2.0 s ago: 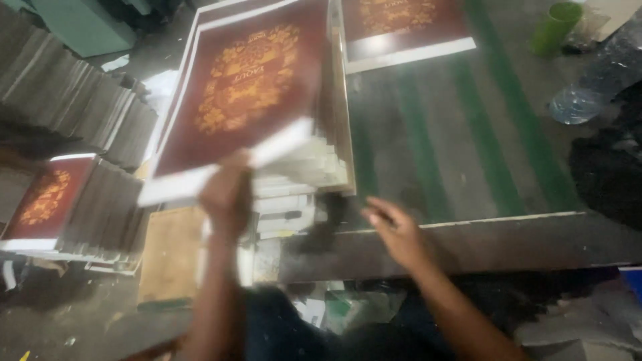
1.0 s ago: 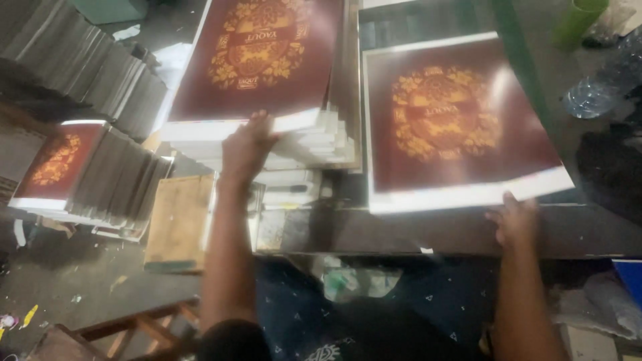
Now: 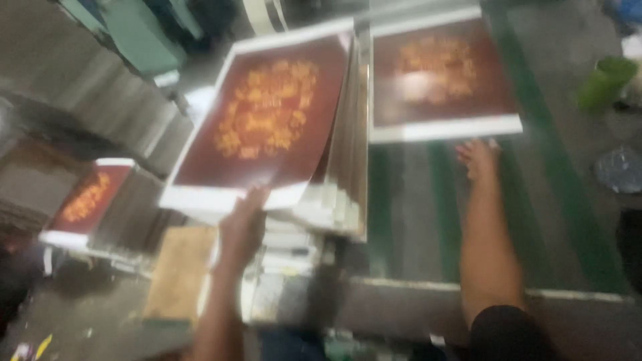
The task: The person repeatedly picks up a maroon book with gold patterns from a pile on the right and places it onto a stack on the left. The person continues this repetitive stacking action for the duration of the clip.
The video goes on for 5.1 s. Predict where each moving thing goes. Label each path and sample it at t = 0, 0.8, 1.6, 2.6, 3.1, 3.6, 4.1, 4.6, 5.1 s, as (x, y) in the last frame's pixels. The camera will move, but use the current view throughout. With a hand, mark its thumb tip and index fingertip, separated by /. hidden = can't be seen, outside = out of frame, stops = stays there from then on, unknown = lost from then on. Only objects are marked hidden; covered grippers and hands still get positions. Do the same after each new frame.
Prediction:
maroon sheet with gold pattern: (439, 72) (462, 139) (462, 139) hidden hidden hidden hidden hidden hidden
maroon sheet with gold pattern: (266, 108) (373, 239) (433, 136) (392, 173) (392, 173) (392, 173) hidden hidden hidden
maroon sheet with gold pattern: hidden (254, 140) (236, 126) (336, 191) (454, 224) (449, 179) (453, 123) stops
maroon sheet with gold pattern: hidden hidden hidden (227, 162) (227, 162) (249, 154) (254, 159) (368, 233) (472, 254)
left hand: (260, 210)/(266, 191) (348, 314)/(352, 288) (286, 216)/(281, 202) (390, 337)/(386, 298) (320, 235)/(302, 199) (305, 234)/(308, 213) (281, 223)/(282, 215) (401, 345)/(399, 308) (317, 259)/(297, 214)
right hand: (475, 138)/(482, 136) (468, 308)/(474, 297) (502, 198)/(504, 201) (456, 298)/(456, 285) (560, 350)/(567, 341) (541, 267)/(548, 261) (490, 266)/(497, 255) (449, 307)/(440, 298) outside

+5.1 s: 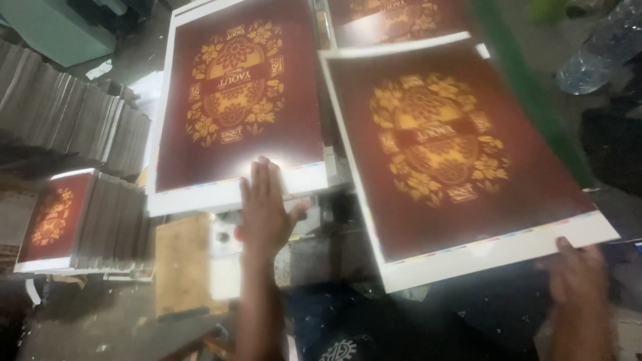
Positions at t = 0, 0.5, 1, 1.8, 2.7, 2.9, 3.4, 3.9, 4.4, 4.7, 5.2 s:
maroon sheet with gold pattern: (436, 138) (439, 128) (402, 43) (402, 43) (402, 43) (402, 43) hidden hidden hidden hidden hidden
maroon sheet with gold pattern: (237, 85) (238, 83) (240, 89) (348, 106) (442, 147) (435, 137) (396, 40) stops
maroon sheet with gold pattern: hidden hidden hidden (215, 86) (243, 92) (242, 100) (242, 104) (303, 117) (382, 131) (434, 143) (445, 151)
left hand: (302, 200)/(272, 162) (270, 181)/(276, 182) (268, 181)/(271, 175) (367, 212)/(359, 187) (265, 177)/(268, 175) (275, 186)/(279, 185) (276, 192)/(279, 187) (403, 237)/(391, 216) (301, 190)/(298, 175) (312, 208)/(279, 167) (282, 188)/(281, 185)
right hand: (559, 238)/(566, 224) (541, 222)/(547, 214) (516, 175)/(530, 168) (462, 205)/(460, 200) (551, 248)/(558, 239) (529, 228)/(536, 216) (514, 208)/(527, 199) (414, 224)/(403, 215) (513, 227)/(513, 211) (552, 240)/(554, 229) (552, 246)/(554, 244)

